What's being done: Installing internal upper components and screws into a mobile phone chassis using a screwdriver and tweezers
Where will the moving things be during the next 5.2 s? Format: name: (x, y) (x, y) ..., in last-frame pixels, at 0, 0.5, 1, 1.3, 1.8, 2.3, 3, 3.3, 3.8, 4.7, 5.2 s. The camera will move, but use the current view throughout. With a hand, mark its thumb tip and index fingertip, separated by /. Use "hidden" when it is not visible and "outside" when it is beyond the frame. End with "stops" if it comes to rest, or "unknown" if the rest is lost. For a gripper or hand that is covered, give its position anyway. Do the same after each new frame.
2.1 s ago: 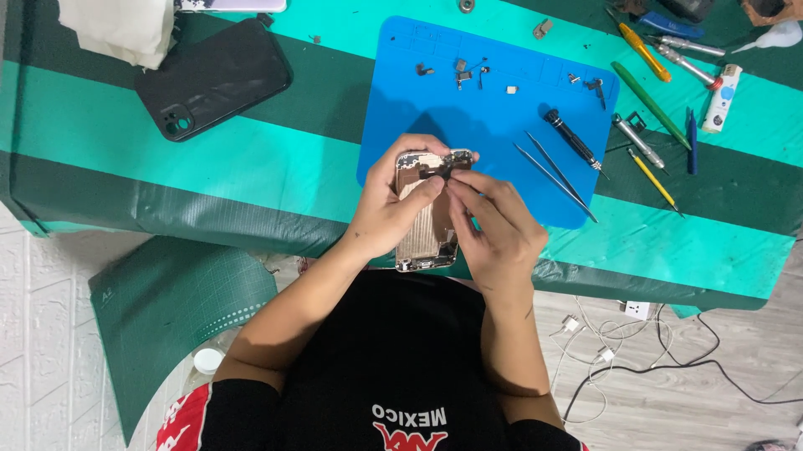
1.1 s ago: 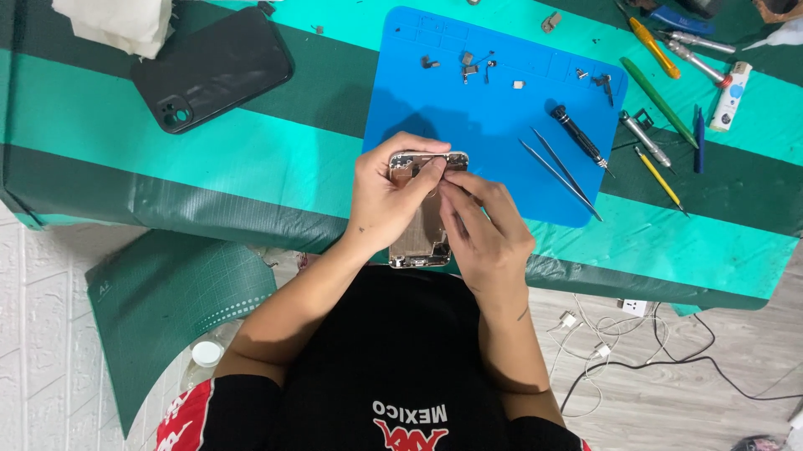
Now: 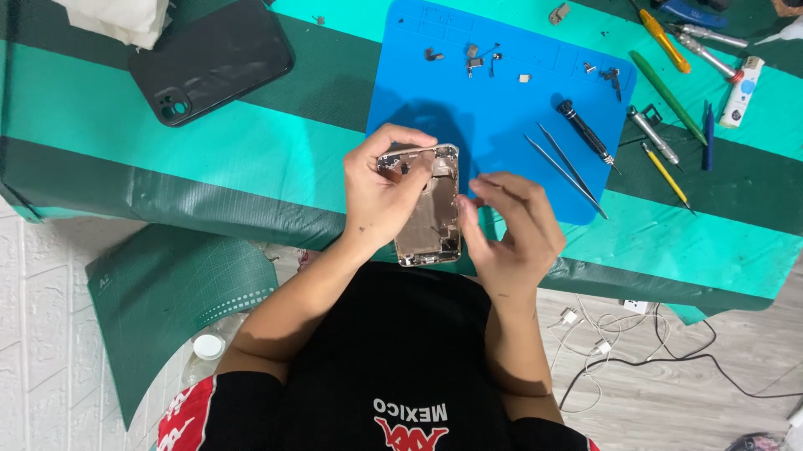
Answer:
open metal phone chassis: (424, 207) (425, 206) (438, 212) (445, 214) (447, 216) (439, 221) (454, 225) (458, 226) (466, 223) (461, 225) (460, 225)
left hand: (423, 156)/(434, 144) (428, 155)/(436, 144) (442, 170)/(446, 162) (452, 180)/(457, 171) (454, 189)/(464, 171) (445, 185)/(437, 192) (462, 199)/(452, 185) (459, 198)/(455, 174) (455, 206)/(470, 169) (437, 194)/(467, 175) (445, 215)/(462, 173)
right hand: (464, 190)/(472, 188) (455, 180)/(457, 180) (467, 184)/(477, 187) (472, 186)/(483, 186) (476, 188)/(486, 190) (470, 199)/(474, 210) (490, 200)/(504, 185) (498, 194)/(504, 178) (509, 192)/(513, 178) (503, 198)/(509, 187) (503, 198)/(508, 190)

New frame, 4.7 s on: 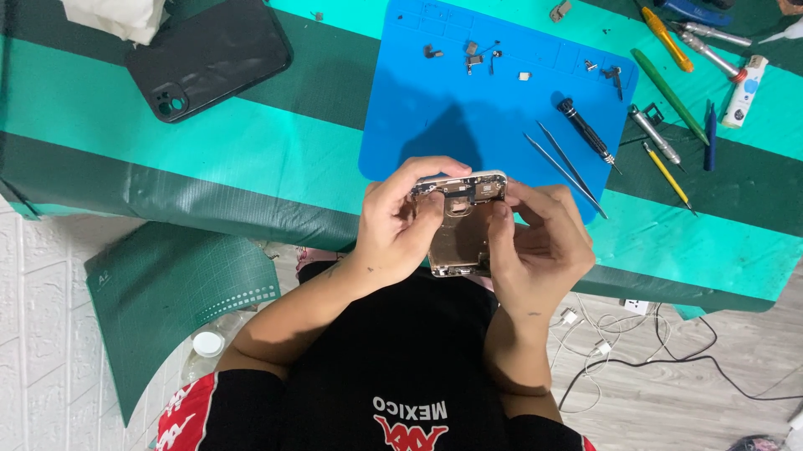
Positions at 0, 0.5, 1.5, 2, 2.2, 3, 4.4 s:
open metal phone chassis: (459, 223) (458, 223) (450, 266) (443, 272) (440, 271) (429, 282) (423, 266)
left hand: (435, 192)/(465, 173) (443, 213)/(460, 171) (449, 242)/(486, 190) (447, 228)/(484, 182) (444, 219)/(484, 178) (472, 210)/(507, 191) (490, 188)/(514, 204)
right hand: (502, 196)/(508, 186) (502, 197)/(507, 189) (469, 206)/(463, 190) (465, 211)/(460, 197) (462, 216)/(458, 197) (465, 229)/(472, 220) (467, 230)/(468, 232)

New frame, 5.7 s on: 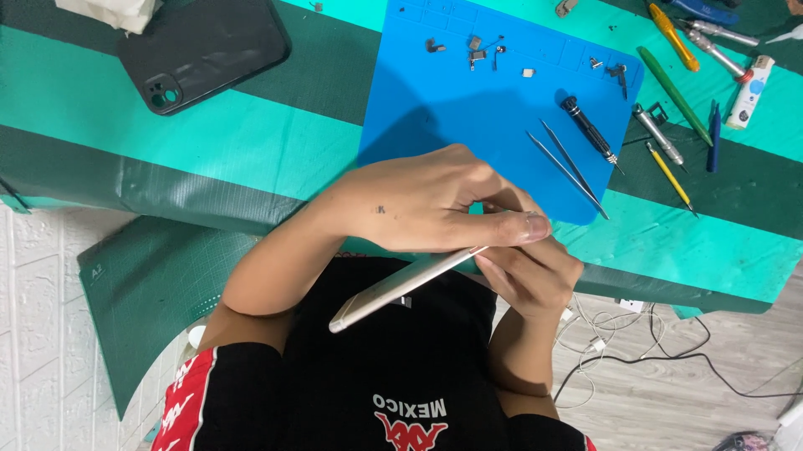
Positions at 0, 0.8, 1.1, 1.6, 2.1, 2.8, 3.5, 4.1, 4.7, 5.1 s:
open metal phone chassis: (424, 273) (398, 193) (407, 166) (407, 160) (405, 162) (405, 162) (418, 184) stops
black precision screwdriver: (590, 130) (590, 130) (590, 130) (634, 51) (624, 61) (628, 61) (540, 152) (514, 145) (509, 138) (509, 137)
left hand: (540, 231)/(546, 254) (507, 148)/(498, 171) (492, 115)/(501, 136) (485, 102)/(488, 132) (484, 103)/(488, 132) (481, 103)/(489, 131) (495, 116)/(474, 147) (497, 118)/(454, 149) stops
right hand: (482, 247)/(484, 246) (598, 168)/(598, 166) (592, 147)/(602, 110) (617, 57)/(635, 47) (616, 61)/(629, 56) (619, 63)/(635, 58) (534, 153)/(544, 142) (503, 149)/(509, 138) (494, 141)/(506, 132) (491, 142)/(502, 133)

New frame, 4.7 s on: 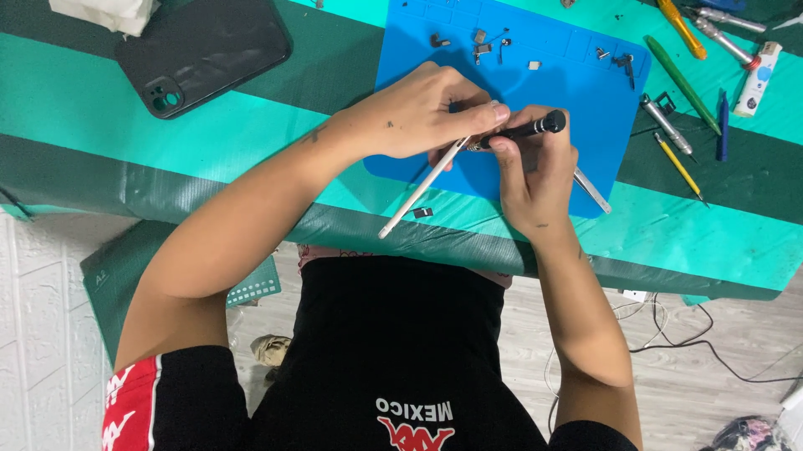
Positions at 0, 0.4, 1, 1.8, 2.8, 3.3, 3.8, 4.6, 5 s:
open metal phone chassis: (427, 183) (426, 183) (424, 183) (423, 181) (423, 180) (428, 177) (445, 182) stops
black precision screwdriver: (517, 132) (516, 131) (514, 133) (510, 137) (510, 136) (535, 138) (558, 148) (557, 155) (558, 154)
left hand: (510, 112)/(457, 141) (508, 111)/(455, 142) (509, 111)/(455, 143) (506, 110)/(450, 140) (505, 109)/(451, 139) (504, 107)/(480, 139) (503, 90)/(500, 125) (508, 99)/(499, 134) (507, 98)/(501, 132)
right hand: (501, 135)/(512, 125) (497, 136)/(508, 127) (498, 137)/(508, 126) (490, 143)/(504, 130) (493, 139)/(505, 128) (527, 127)/(539, 125) (561, 140)/(542, 144) (555, 147)/(545, 149) (553, 145)/(549, 146)

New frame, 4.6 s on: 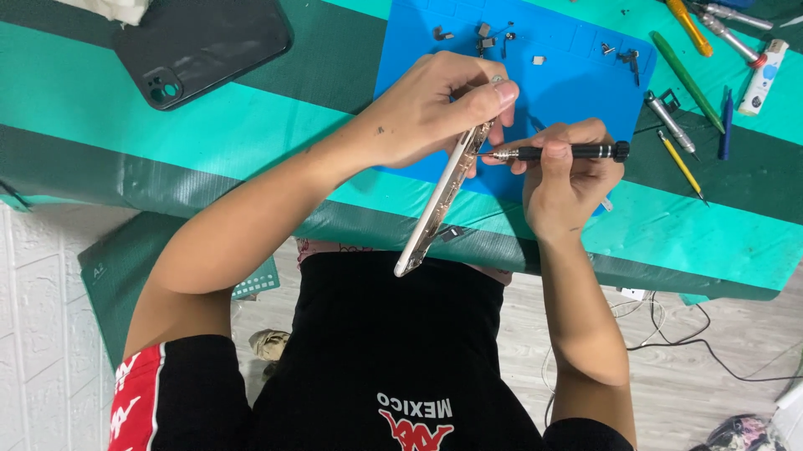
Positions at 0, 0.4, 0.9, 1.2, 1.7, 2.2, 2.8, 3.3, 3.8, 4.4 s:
open metal phone chassis: (450, 182) (449, 181) (448, 180) (448, 178) (446, 175) (436, 187) (431, 200) (435, 197) (435, 193) (434, 186)
black precision screwdriver: (561, 152) (562, 151) (560, 154) (561, 156) (570, 151) (560, 161) (531, 160) (518, 162) (516, 157) (512, 144)
left hand: (514, 94)/(503, 129) (513, 93)/(505, 127) (513, 91)/(503, 129) (512, 86)/(508, 127) (507, 84)/(509, 124) (515, 99)/(492, 149) (515, 109)/(461, 151) (515, 108)/(453, 146) (513, 106)/(457, 148) (506, 101)/(460, 139)
right hand: (559, 144)/(549, 145) (557, 141)/(553, 143) (556, 139)/(551, 147) (555, 140)/(553, 149) (571, 141)/(550, 145) (520, 165)/(539, 153) (487, 189)/(502, 160) (477, 180)/(484, 162) (476, 178)/(483, 158) (461, 171)/(508, 135)

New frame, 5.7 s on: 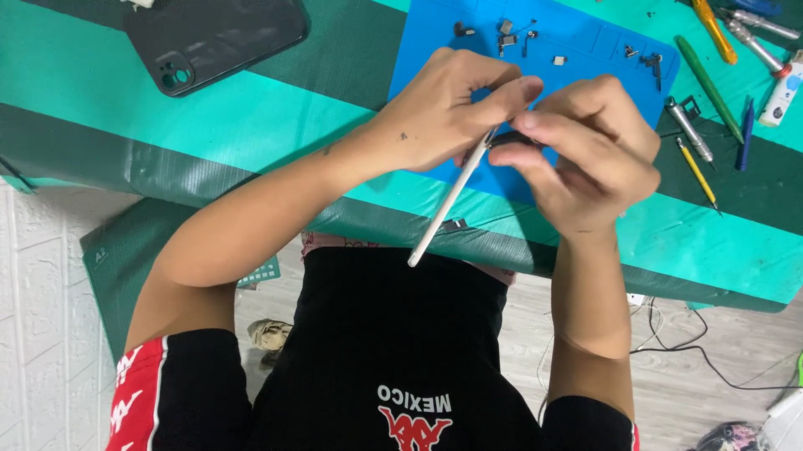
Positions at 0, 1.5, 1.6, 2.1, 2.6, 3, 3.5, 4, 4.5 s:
open metal phone chassis: (460, 179) (460, 161) (461, 163) (457, 158) (458, 160) (450, 161) (466, 160) (468, 164) (473, 168)
black precision screwdriver: (518, 139) (511, 123) (512, 126) (510, 116) (516, 123) (636, 96) (574, 112) (568, 109) (566, 105)
left hand: (542, 86)/(498, 136) (531, 61)/(496, 118) (532, 65)/(486, 122) (528, 61)/(490, 117) (528, 68)/(504, 120) (521, 73)/(524, 115) (521, 118)/(548, 75) (526, 135)/(552, 89) (534, 143)/(557, 94)
right hand: (494, 151)/(525, 116) (515, 124)/(524, 100) (495, 136)/(522, 101) (530, 119)/(527, 86) (514, 124)/(526, 98) (657, 80)/(657, 55) (514, 106)/(569, 61) (512, 109)/(563, 73) (525, 114)/(554, 76)

